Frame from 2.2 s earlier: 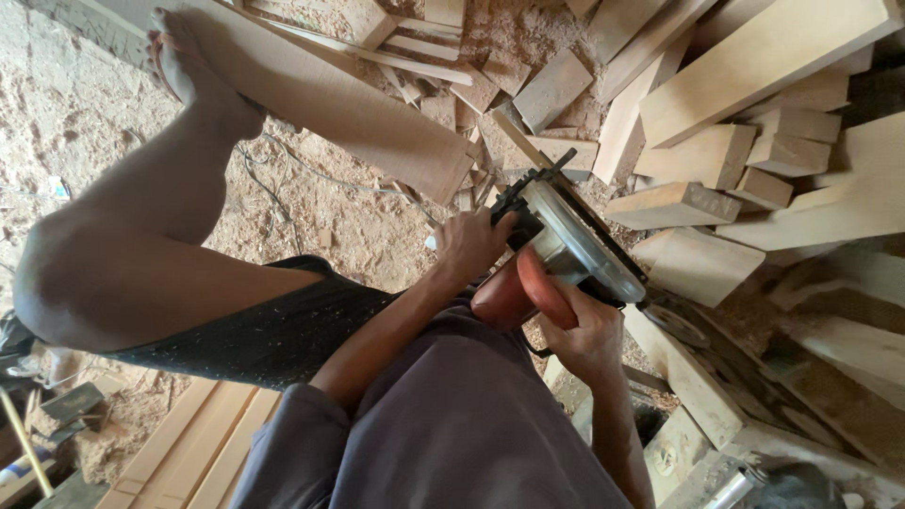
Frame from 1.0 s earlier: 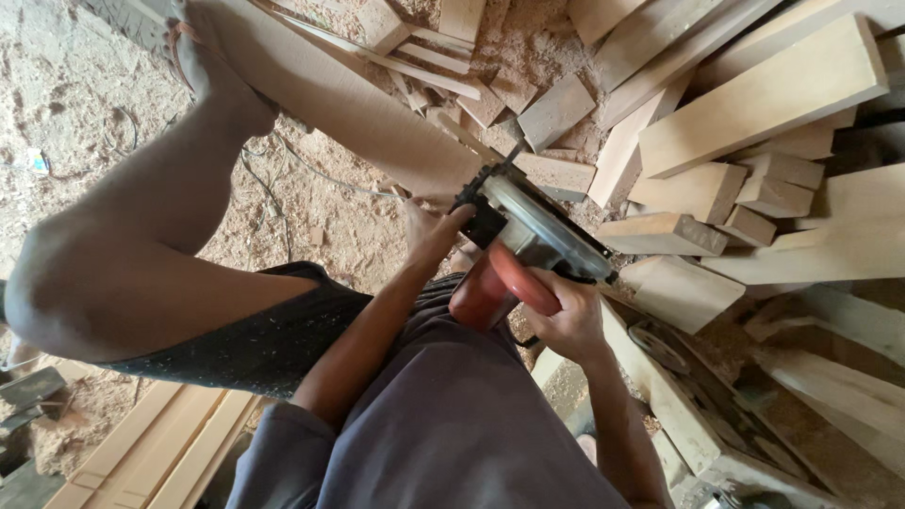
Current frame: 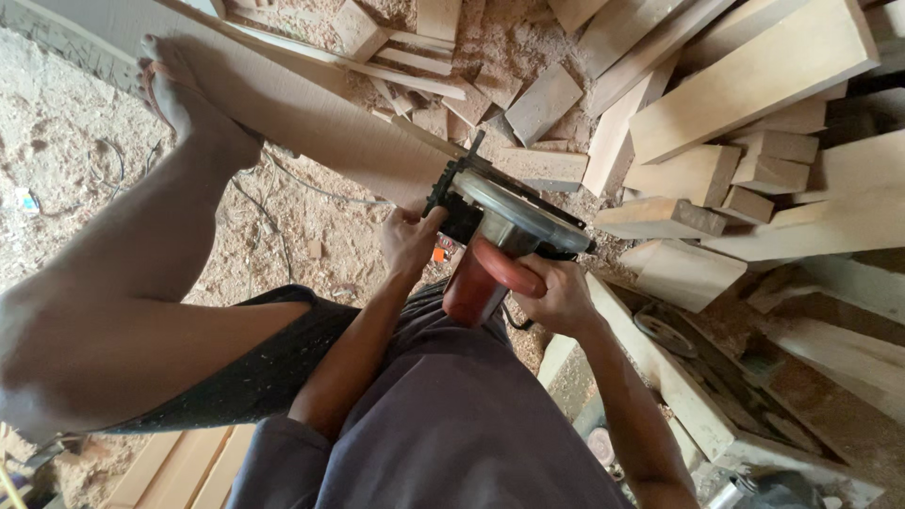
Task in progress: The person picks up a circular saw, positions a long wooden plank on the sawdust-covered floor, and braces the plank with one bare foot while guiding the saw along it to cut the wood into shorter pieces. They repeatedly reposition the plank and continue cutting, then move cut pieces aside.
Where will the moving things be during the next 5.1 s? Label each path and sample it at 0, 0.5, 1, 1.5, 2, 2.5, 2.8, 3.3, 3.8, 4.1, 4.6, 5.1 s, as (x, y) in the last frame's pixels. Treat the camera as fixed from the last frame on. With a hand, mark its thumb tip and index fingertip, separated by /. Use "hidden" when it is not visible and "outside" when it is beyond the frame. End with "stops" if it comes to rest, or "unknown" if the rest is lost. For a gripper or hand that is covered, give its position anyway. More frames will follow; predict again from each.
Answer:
circular saw with red handle: (502, 230) (498, 232) (569, 270) (565, 268) (568, 269) (566, 273) (563, 273) (552, 253) (537, 237) (533, 233) (515, 219) (521, 222)
left hand: (441, 212)/(421, 219) (446, 211)/(425, 221) (524, 249)/(506, 229) (516, 235)/(497, 233) (504, 245)/(505, 248) (503, 246)/(504, 249) (512, 242)/(492, 248) (505, 233)/(484, 224) (482, 209)/(441, 209) (474, 207)/(440, 210) (459, 200)/(454, 220) (467, 201)/(456, 217)
right hand: (515, 287)/(513, 266) (509, 287)/(507, 250) (562, 330)/(565, 290) (563, 329)/(561, 288) (563, 329)/(567, 290) (566, 333)/(565, 291) (563, 334)/(563, 293) (557, 312)/(554, 275) (556, 293)/(552, 257) (555, 285)/(556, 263) (536, 267)/(539, 249) (540, 270)/(532, 233)

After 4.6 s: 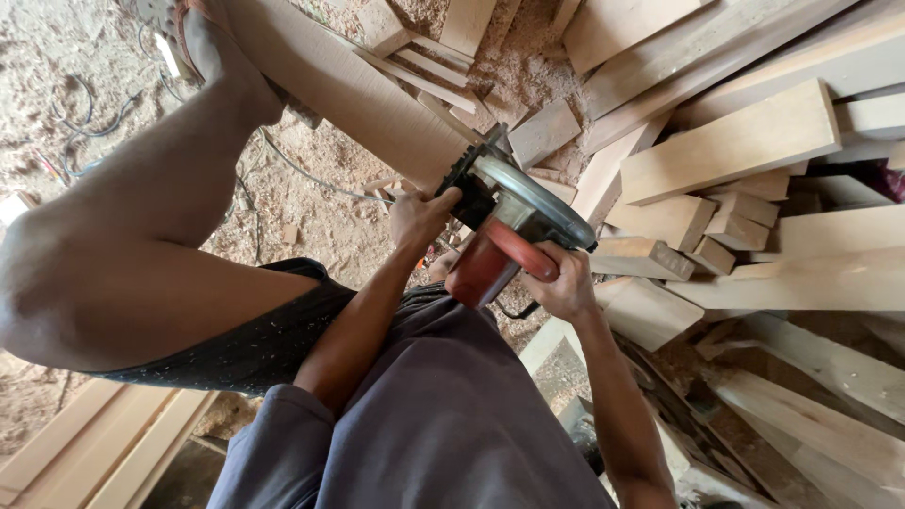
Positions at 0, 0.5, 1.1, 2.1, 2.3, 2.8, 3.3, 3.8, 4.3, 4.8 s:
circular saw with red handle: (509, 221) (514, 225) (571, 282) (530, 241) (523, 228) (507, 213) (479, 197) (443, 175) (410, 150) (391, 132)
left hand: (454, 192)/(444, 214) (461, 196)/(445, 213) (529, 243)/(500, 250) (483, 207)/(423, 191) (469, 192)/(424, 178) (455, 184)/(416, 183) (430, 169)/(392, 169) (393, 144)/(363, 148) (355, 118)/(348, 134) (336, 96)/(338, 120)
right hand: (525, 270)/(530, 252) (528, 274)/(526, 235) (548, 327)/(553, 297) (533, 289)/(538, 255) (531, 275)/(533, 245) (521, 262)/(525, 248) (492, 241)/(496, 227) (450, 218)/(453, 199) (411, 192)/(413, 173) (388, 177)/(387, 147)

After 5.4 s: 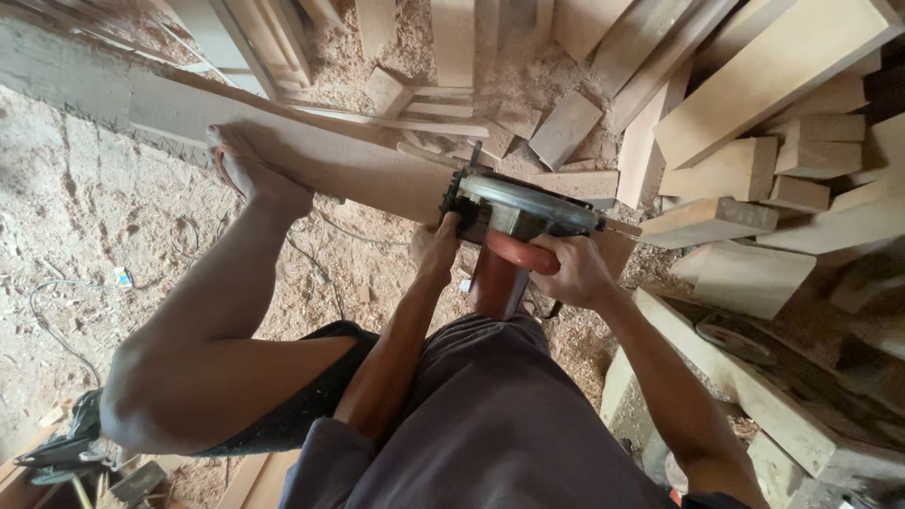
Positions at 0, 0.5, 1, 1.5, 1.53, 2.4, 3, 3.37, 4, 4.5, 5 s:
circular saw with red handle: (515, 226) (475, 219) (421, 206) (382, 193) (380, 192) (357, 174) (585, 207) (634, 249) (638, 269) stops
long wooden plank: (371, 173) (446, 182) (446, 182) (446, 182) (446, 182) (446, 182) (302, 155) (192, 69) (320, 129) (316, 157) (353, 186)
left hand: (455, 214)/(454, 232) (415, 210)/(416, 231) (359, 196)/(362, 218) (326, 182)/(334, 204) (324, 181)/(333, 203) (306, 159)/(311, 181) (352, 144)/(354, 137) (312, 70)/(276, 51) (388, 90)/(396, 71) (377, 144)/(372, 106) (378, 159)/(361, 132)
right hand: (533, 270)/(529, 251) (484, 263)/(479, 244) (419, 250)/(416, 232) (379, 234)/(376, 215) (377, 233)/(374, 213) (334, 209)/(319, 178) (562, 250)/(559, 203) (600, 296)/(591, 255) (607, 306)/(609, 262) (614, 307)/(619, 265) (627, 308)/(629, 271)

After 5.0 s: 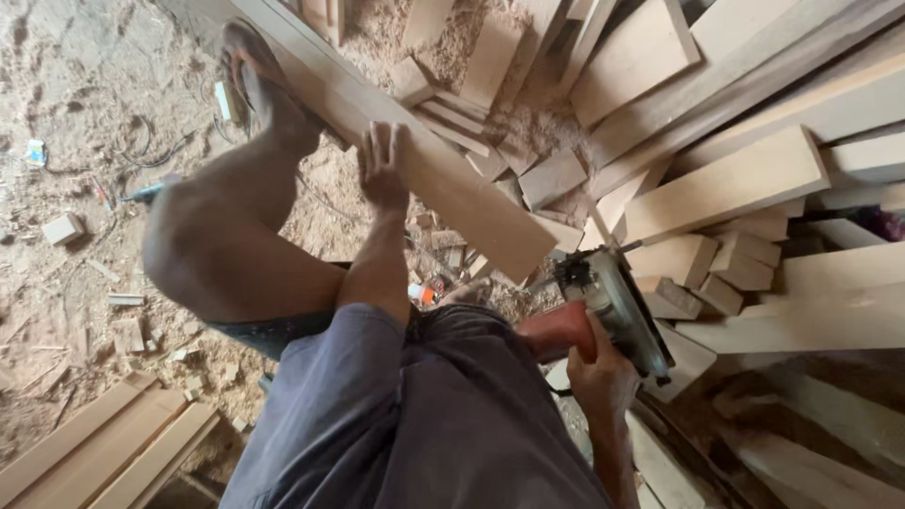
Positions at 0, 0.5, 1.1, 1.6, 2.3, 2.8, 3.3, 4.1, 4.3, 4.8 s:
circular saw with red handle: (600, 314) (580, 319) (572, 302) (556, 288) (491, 243) (447, 205) (414, 172) (376, 138) (422, 163) (591, 272)
long wooden plank: (389, 141) (413, 151) (413, 151) (413, 151) (413, 151) (413, 151) (413, 151) (413, 151) (413, 151) (411, 159)
left hand: (401, 136)/(399, 104) (448, 227)/(435, 233) (521, 264)/(484, 262) (504, 256)/(501, 271) (444, 215)/(429, 230) (402, 178)/(384, 194) (370, 152)/(328, 126) (331, 115)/(316, 114) (354, 129)/(347, 130) (417, 181)/(424, 198)
right hand: (578, 343)/(590, 309) (577, 367)/(582, 329) (582, 345)/(589, 327) (566, 330)/(571, 317) (500, 282)/(504, 269) (448, 240)/(452, 226) (407, 210)/(414, 191) (363, 172)/(366, 147) (419, 205)/(420, 180) (586, 317)/(596, 295)

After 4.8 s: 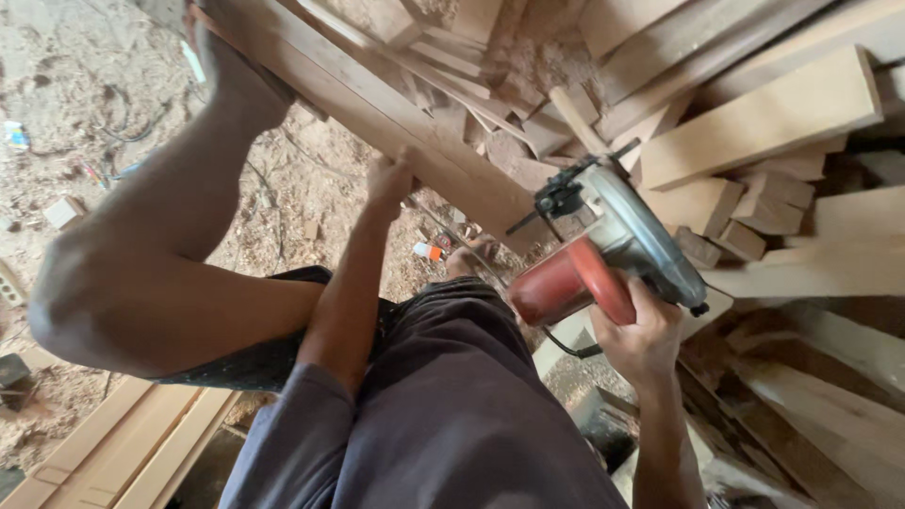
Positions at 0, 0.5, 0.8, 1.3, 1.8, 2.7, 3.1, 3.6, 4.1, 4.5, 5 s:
circular saw with red handle: (601, 247) (603, 262) (600, 250) (585, 242) (552, 227) (458, 170) (416, 144) (416, 132) (529, 210) (503, 202) (449, 163)
long wooden plank: (396, 130) (434, 137) (434, 137) (434, 137) (434, 137) (434, 137) (434, 137) (434, 137) (395, 100) (437, 90) (437, 90)
left hand: (409, 143)/(419, 161) (532, 221)/(492, 195) (534, 214)/(485, 197) (521, 215)/(477, 204) (488, 199)/(454, 192) (398, 145)/(365, 140) (358, 120)/(342, 116) (361, 101)/(362, 115) (469, 178)/(456, 189) (446, 172)/(435, 186) (391, 137)/(382, 147)
right hand: (596, 296)/(607, 273) (604, 311)/(609, 287) (606, 300)/(614, 273) (602, 295)/(605, 278) (562, 277)/(566, 263) (459, 211)/(463, 196) (415, 187)/(418, 169) (414, 182)/(416, 153) (538, 259)/(541, 241) (509, 243)/(514, 229) (448, 211)/(452, 189)

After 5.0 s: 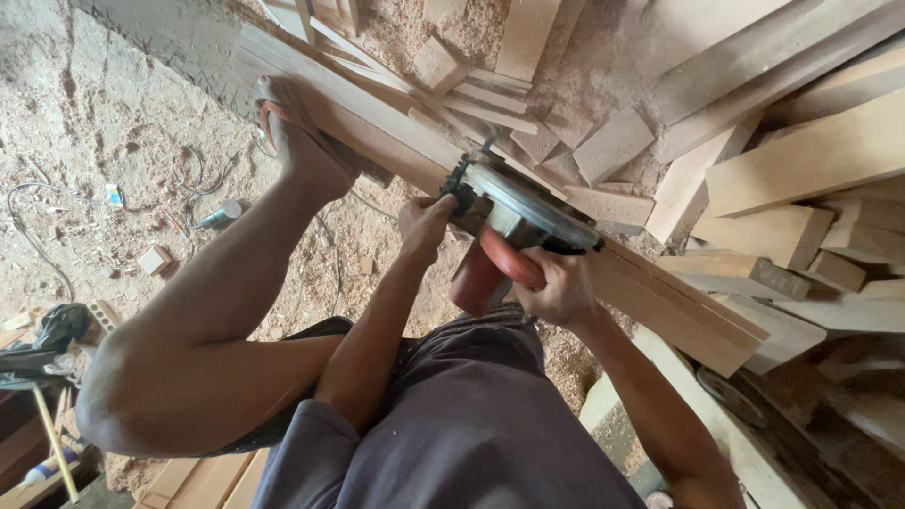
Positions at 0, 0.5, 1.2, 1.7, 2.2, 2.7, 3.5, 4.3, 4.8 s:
circular saw with red handle: (512, 223) (461, 192) (420, 157) (612, 265) (685, 343) (702, 346) (703, 347) (645, 299) (633, 287)
long wooden plank: (431, 163) (431, 163) (431, 163) (477, 163) outside (386, 103) (388, 116) (446, 174) (446, 174)
left hand: (452, 197)/(442, 204) (401, 167)/(401, 177) (368, 139)/(370, 142) (422, 128)/(430, 120) outside (483, 141)/(498, 123) (486, 146)/(487, 99) (569, 248)/(518, 231) (563, 252)/(523, 235)
right hand: (517, 278)/(520, 257) (460, 240)/(461, 225) (394, 204)/(394, 176) (562, 301)/(571, 269) (628, 364)/(642, 332) (646, 367)/(667, 334) (656, 372)/(675, 338) (651, 354)/(656, 330) (648, 338)/(658, 319)

